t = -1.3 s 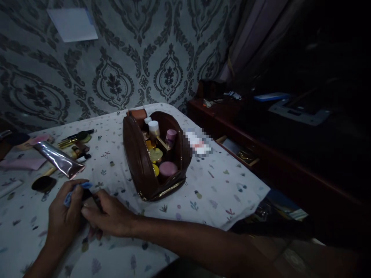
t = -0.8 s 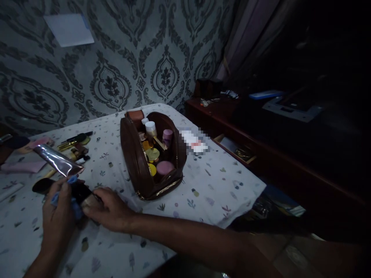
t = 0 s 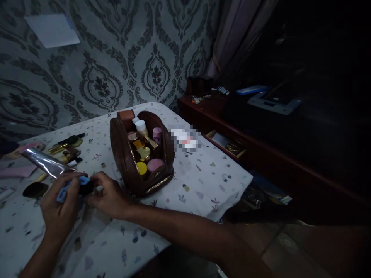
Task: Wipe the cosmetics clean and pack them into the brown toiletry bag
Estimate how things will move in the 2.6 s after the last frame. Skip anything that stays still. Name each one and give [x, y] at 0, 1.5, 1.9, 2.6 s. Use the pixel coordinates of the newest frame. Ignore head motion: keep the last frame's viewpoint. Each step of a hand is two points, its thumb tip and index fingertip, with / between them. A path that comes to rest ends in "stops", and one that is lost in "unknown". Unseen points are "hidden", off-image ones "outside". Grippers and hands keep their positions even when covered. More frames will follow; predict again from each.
blue cleaning cloth: [71, 188] [84, 189] [70, 196] [74, 194]
foundation bottle with black cap: [89, 188] hidden [93, 184] [85, 199]
left hand: [75, 179]/[81, 177] [88, 188]/[91, 193] [67, 179]/[80, 179] [71, 185]/[83, 177]

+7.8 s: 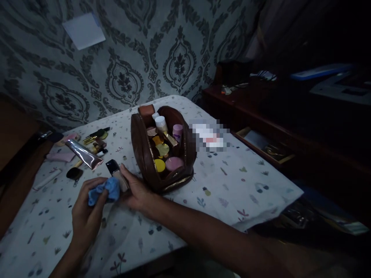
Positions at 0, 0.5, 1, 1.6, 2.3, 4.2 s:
blue cleaning cloth: [105, 192] [110, 196] [94, 203] [122, 194] [144, 188] hidden
foundation bottle with black cap: [117, 175] [116, 174] [97, 172] [174, 131] [179, 142] [170, 154]
left hand: [105, 189]/[105, 183] [109, 194]/[112, 188] [97, 192]/[99, 187] [153, 198]/[169, 181] [152, 201]/[170, 189] [167, 196]/[179, 169]
right hand: [119, 163]/[115, 174] [116, 163]/[114, 177] [95, 176]/[94, 163] [168, 135]/[169, 123] [175, 151]/[164, 140] [177, 152]/[178, 158]

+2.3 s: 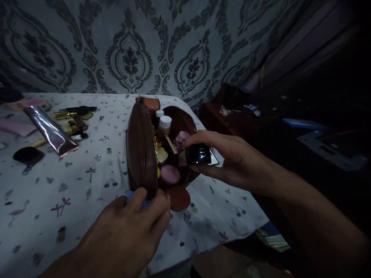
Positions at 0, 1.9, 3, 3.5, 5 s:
foundation bottle with black cap: [196, 156] [176, 164] [176, 164] [181, 162] [182, 157]
left hand: [141, 218]/[164, 205] [158, 211]/[176, 181] [147, 220]/[173, 183] [147, 212]/[173, 183] unknown
right hand: [191, 167]/[180, 149] [186, 166]/[188, 175] [184, 165]/[171, 162] [191, 161]/[182, 162] [197, 180]/[191, 185]

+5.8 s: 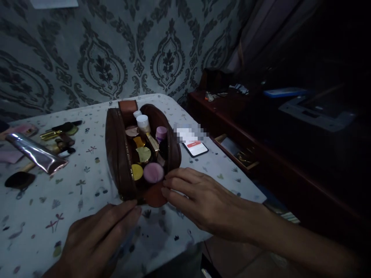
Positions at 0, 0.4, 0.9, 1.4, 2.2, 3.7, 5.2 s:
blue cleaning cloth: hidden [40, 239] outside outside outside outside outside
small dark compact: [20, 180] [20, 180] [21, 180] [22, 180] [40, 183] [40, 183] [43, 180]
shiny silver tube: [37, 153] [37, 153] [37, 153] [37, 153] [37, 152] [58, 165] [58, 165]
left hand: [111, 227]/[138, 212] [82, 199]/[94, 195] [13, 179]/[8, 170] [31, 181]/[29, 176] [35, 166]/[39, 153] [34, 156]/[39, 154] [51, 181]/[53, 171]
right hand: [175, 194]/[165, 198] [157, 239]/[136, 243] [51, 244]/[40, 248] [48, 207]/[58, 201] [46, 211]/[55, 205] [52, 211]/[54, 209] [67, 187]/[64, 181]

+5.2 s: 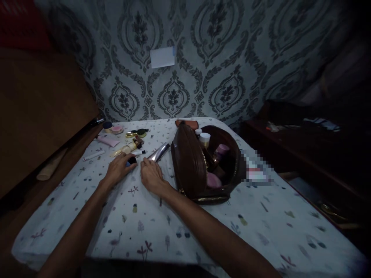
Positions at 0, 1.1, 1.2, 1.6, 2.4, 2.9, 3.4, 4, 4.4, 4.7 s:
blue cleaning cloth: [128, 164] [135, 171] [135, 171] [128, 162] [132, 170] [132, 164] [137, 171] [136, 164] [139, 167] [136, 167]
small dark compact: [132, 161] [146, 166] [146, 165] [148, 166] [143, 173] [146, 166] [147, 166] [149, 165] [147, 167] [144, 171]
left hand: [135, 163]/[135, 157] [146, 177]/[147, 159] [145, 181]/[148, 159] [137, 163]/[140, 155] [139, 161]/[143, 165] [142, 168]/[136, 152] [141, 173]/[144, 154] [136, 165]/[140, 153] [146, 171]/[148, 160] [141, 168]/[145, 166]
right hand: [144, 170]/[140, 166] [149, 166]/[149, 161] [149, 166]/[149, 162] [148, 168]/[153, 162] [138, 181]/[144, 169] [144, 170]/[147, 165] [148, 166]/[149, 166] [150, 165]/[150, 166] [147, 168]/[147, 170] [142, 172]/[145, 175]

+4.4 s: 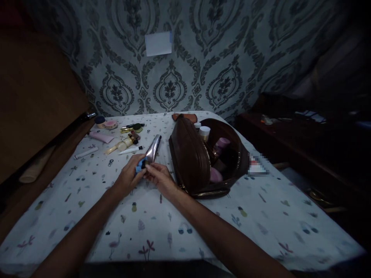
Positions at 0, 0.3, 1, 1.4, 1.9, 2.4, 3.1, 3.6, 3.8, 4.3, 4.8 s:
blue cleaning cloth: [140, 166] [136, 167] [135, 169] [132, 167] [131, 168] [135, 168] [138, 167] [144, 167] stops
small dark compact: [146, 164] [143, 169] [143, 171] [140, 171] [141, 172] [143, 172] [145, 171] [151, 169] [148, 167] [151, 163] [148, 166]
left hand: [145, 169]/[146, 157] [140, 166]/[144, 164] [141, 160]/[143, 168] [138, 158]/[141, 165] [139, 158]/[138, 165] [142, 161]/[143, 166] [133, 158]/[141, 156] [145, 166]/[149, 160] [143, 163]/[144, 166] [144, 165]/[147, 160] [146, 168]/[148, 157]
right hand: [146, 166]/[146, 167] [141, 170]/[144, 173] [137, 179]/[142, 168] [137, 180]/[141, 167] [138, 179]/[141, 168] [139, 180]/[140, 166] [139, 177]/[143, 168] [144, 174]/[147, 164] [142, 173]/[147, 162] [147, 163]/[149, 163] [149, 160]/[148, 168]

